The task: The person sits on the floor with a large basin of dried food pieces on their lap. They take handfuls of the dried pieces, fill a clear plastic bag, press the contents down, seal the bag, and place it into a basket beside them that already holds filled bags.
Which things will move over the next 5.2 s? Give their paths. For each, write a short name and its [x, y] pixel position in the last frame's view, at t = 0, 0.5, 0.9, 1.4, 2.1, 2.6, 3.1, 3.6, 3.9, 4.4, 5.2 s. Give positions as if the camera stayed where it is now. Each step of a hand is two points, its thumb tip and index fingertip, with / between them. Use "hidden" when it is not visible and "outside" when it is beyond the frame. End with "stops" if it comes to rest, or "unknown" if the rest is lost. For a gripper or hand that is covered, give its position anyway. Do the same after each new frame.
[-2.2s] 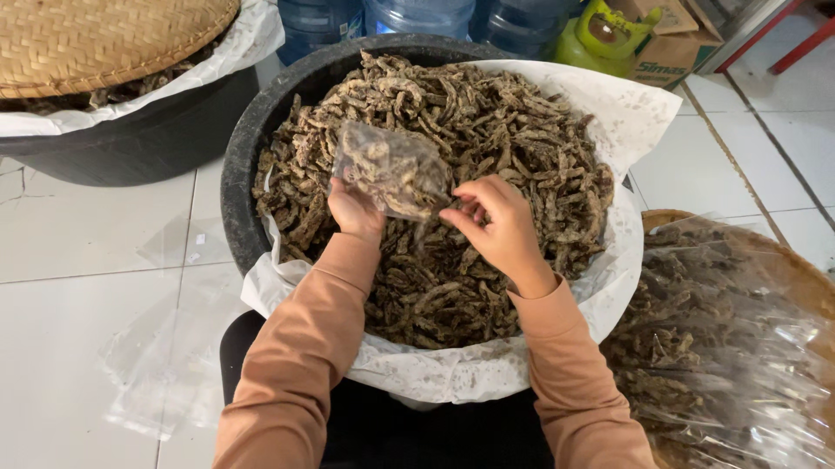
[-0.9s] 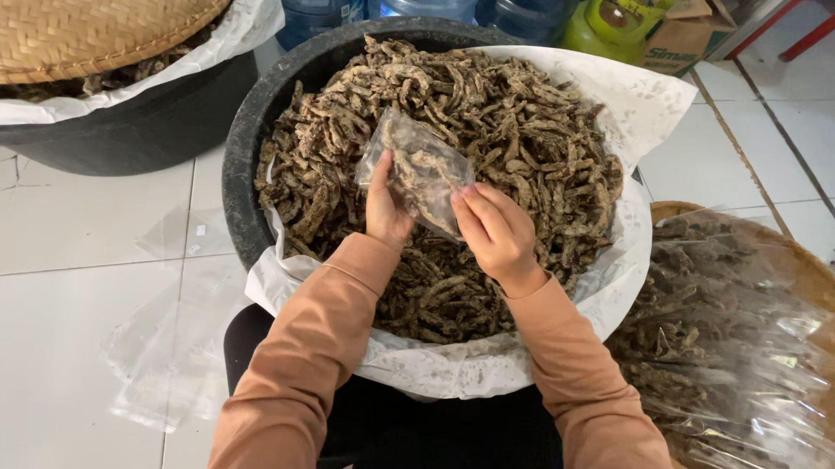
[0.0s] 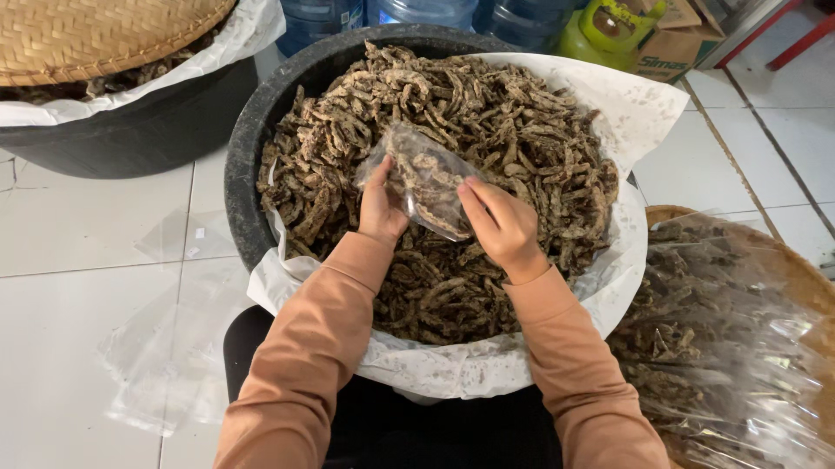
clear plastic bag of dried pieces: [424, 180] [428, 175] [429, 175] [416, 171] [418, 175] [410, 169] [396, 170] [399, 160] [367, 153] [406, 166] [420, 161]
dried food piece: hidden hidden hidden hidden hidden hidden hidden hidden [455, 225] [469, 176] hidden
left hand: [386, 153]/[402, 155] [393, 152]/[408, 152] [398, 156]/[412, 152] [374, 155]/[397, 145] [387, 159]/[410, 155] [373, 153]/[401, 147] [360, 155]/[382, 143] [364, 150]/[385, 141] [331, 147]/[350, 132] [377, 155]/[406, 145] [390, 154]/[415, 146]
right hand: [462, 192]/[460, 184] [468, 185]/[467, 174] [465, 190]/[460, 171] [474, 198]/[461, 174] [445, 208]/[436, 195] [440, 221]/[432, 199] [464, 203]/[464, 198] [466, 204]/[453, 191] [466, 247]/[450, 226] [469, 195]/[483, 199] [454, 193]/[468, 185]

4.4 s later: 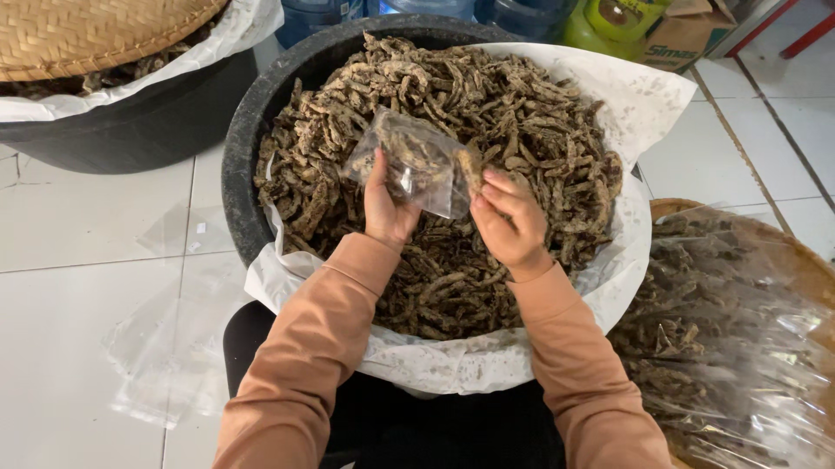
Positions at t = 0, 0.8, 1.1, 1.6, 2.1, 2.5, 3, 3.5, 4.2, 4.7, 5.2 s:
clear plastic bag of dried pieces: [406, 160] [419, 155] [397, 150] [368, 136] [367, 135] [373, 134] [395, 148] [423, 164] [374, 144] [424, 160] [474, 151]
dried food piece: hidden hidden hidden hidden [423, 216] [414, 199] [465, 158] hidden hidden hidden hidden
left hand: [376, 149]/[405, 138] [389, 148]/[415, 139] [375, 147]/[401, 136] [328, 139]/[354, 119] [329, 138]/[353, 120] [333, 136]/[360, 120] [351, 145]/[380, 130] [411, 156]/[440, 154] [338, 138]/[366, 125] [404, 152]/[436, 150] [460, 150]/[499, 155]
right hand: [469, 189]/[482, 194] [454, 188]/[468, 179] [453, 192]/[452, 153] [429, 254]/[428, 251] [441, 223]/[418, 199] [437, 204]/[429, 199] [478, 184]/[480, 176] [460, 196]/[449, 176] [454, 196]/[449, 183] [476, 187]/[461, 167] [495, 216]/[498, 167]

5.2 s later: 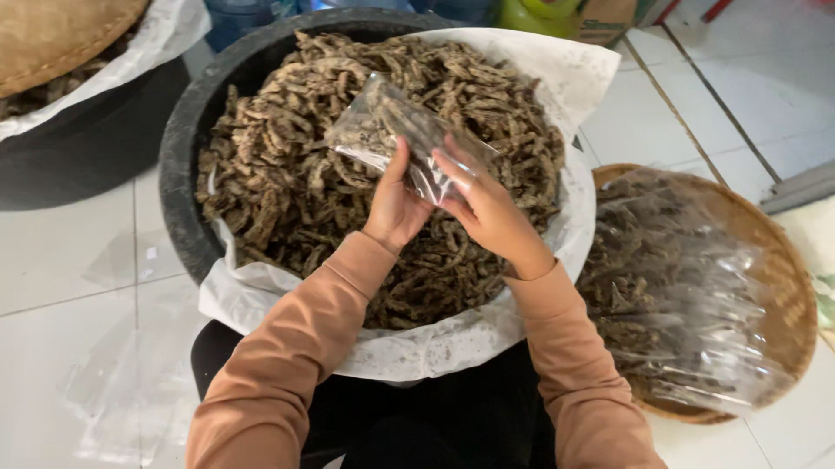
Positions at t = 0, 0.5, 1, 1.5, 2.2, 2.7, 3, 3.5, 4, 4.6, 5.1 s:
clear plastic bag of dried pieces: [408, 139] [792, 318] [686, 337] [673, 327] [673, 327] [673, 327] [673, 327] [673, 327] hidden hidden hidden
clear plastic bag of dried pieces: hidden hidden hidden hidden [115, 391] [122, 377] [94, 364] [402, 258] [391, 157] [388, 128] [392, 128]
left hand: [402, 140]/[440, 141] [586, 286]/[591, 246] [490, 313]/[495, 258] [212, 325]/[200, 303] [194, 383]/[94, 404] [134, 415]/[111, 418] [114, 397]/[117, 392] [375, 272]/[368, 237] [357, 106]/[360, 116] [405, 201]/[365, 139] [411, 220]/[385, 147]
right hand: [442, 200]/[437, 152] [815, 420]/outside [642, 320]/[607, 305] [612, 277]/[591, 268] [617, 288]/[636, 272] [597, 270]/[606, 259] [492, 269]/[500, 244] [482, 217]/[485, 191] [459, 104]/[470, 79] [420, 151]/[406, 143] [387, 188]/[381, 168]

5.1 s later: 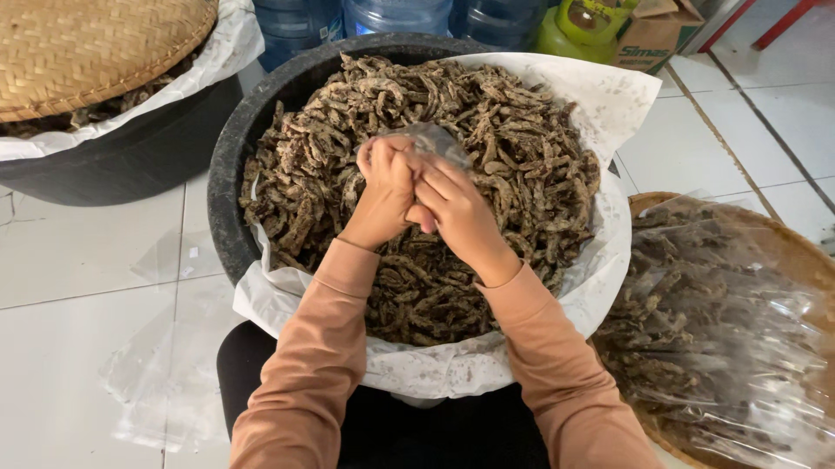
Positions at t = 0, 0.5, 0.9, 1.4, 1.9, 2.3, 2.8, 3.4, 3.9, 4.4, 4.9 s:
clear plastic bag of dried pieces: [428, 147] [397, 163] [290, 155] [358, 147] [395, 148] [398, 168] [394, 155] [363, 134] [397, 153] stops
handful of dried food pieces: hidden hidden hidden [401, 120] [510, 58] [393, 69] [411, 107] [364, 127] [394, 161] hidden hidden
handful of dried food pieces: hidden hidden hidden hidden hidden hidden hidden hidden [470, 124] [466, 57] [450, 104]
left hand: [440, 237]/[420, 165] [405, 156]/[412, 135] [255, 135]/[221, 120] [289, 158]/[325, 141] [330, 169]/[374, 164] [351, 173]/[388, 162] [343, 178]/[378, 160] [306, 166]/[347, 141] [338, 166]/[378, 154] [336, 175]/[379, 160] [334, 176]/[381, 152]
right hand: [419, 205]/[414, 185] [405, 184]/[381, 156] [362, 203]/[337, 167] [369, 150]/[378, 119] [488, 83]/[515, 43] [406, 104]/[397, 80] [432, 122]/[421, 108] [400, 195]/[412, 118] [467, 140]/[473, 129] [483, 95]/[479, 92] [478, 123]/[485, 121]

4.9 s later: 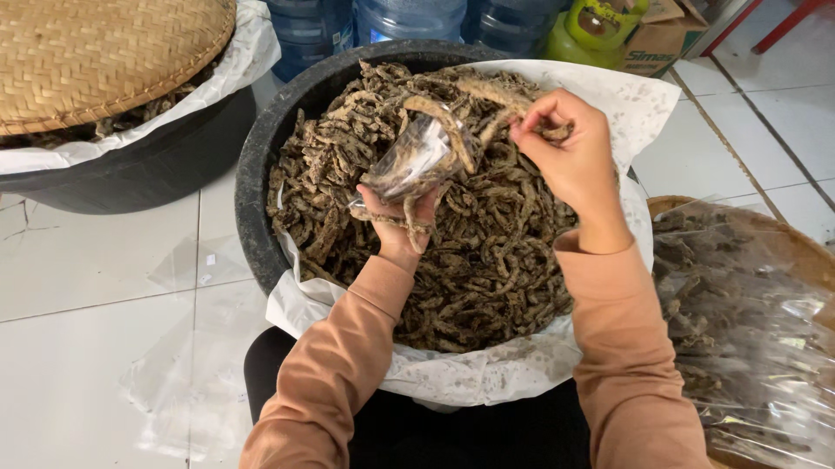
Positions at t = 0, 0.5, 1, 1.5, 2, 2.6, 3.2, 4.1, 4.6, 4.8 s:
clear plastic bag of dried pieces: [415, 159] [419, 165] [415, 157] [427, 157] [409, 179] [421, 179] [417, 167] [432, 173] [413, 169] [416, 170]
handful of dried food pieces: [483, 115] [460, 138] [458, 131] [459, 151] hidden hidden hidden hidden hidden hidden
left hand: [356, 183]/[401, 159] [361, 176]/[409, 158] [356, 182]/[400, 159] [352, 182]/[403, 155] [356, 172]/[385, 148] [391, 161]/[416, 151] [395, 159]/[412, 156] [413, 170]/[429, 165] [378, 164]/[400, 158] [380, 166]/[404, 157]
right hand: [510, 133]/[519, 132] [470, 158]/[457, 138] [479, 141]/[486, 99] [499, 175]/[498, 170] [477, 215]/[475, 199] [478, 207]/[480, 205] [462, 199]/[451, 173] [479, 191]/[479, 180] [482, 209]/[484, 196] [473, 215]/[468, 194]

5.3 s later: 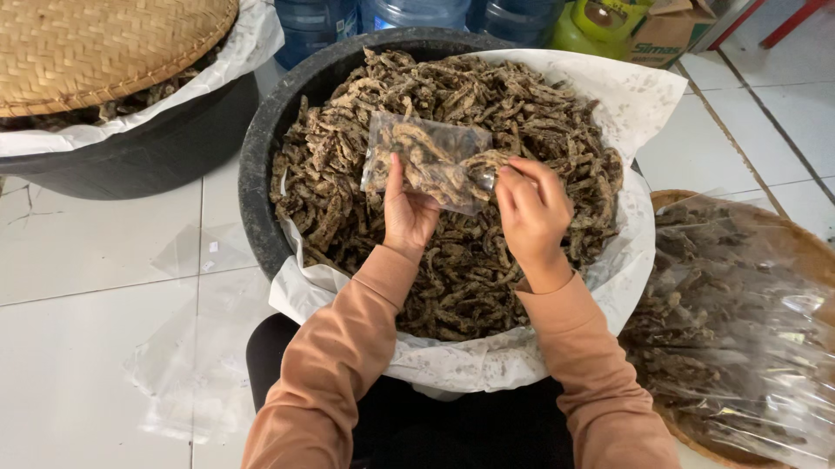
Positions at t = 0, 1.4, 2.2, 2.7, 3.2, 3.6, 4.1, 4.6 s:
clear plastic bag of dried pieces: [427, 160] [733, 235] [701, 279] [693, 276] stops
round woven bamboo tray: [733, 334] [736, 331] [745, 344] stops
left hand: [394, 156]/[414, 148] [610, 314]/[592, 308] [639, 401]/[600, 344] [671, 334]/[680, 316] [677, 333]/[660, 295] [670, 316]/[660, 281] [541, 438]/[552, 420] [230, 374]/[151, 392]
right hand: [501, 173]/[506, 174] [817, 282]/outside [715, 298]/[713, 268] [661, 445]/[693, 443] [709, 410]/[718, 427] [647, 389]/[675, 407] [667, 403]/[688, 417] [567, 224]/[587, 224]

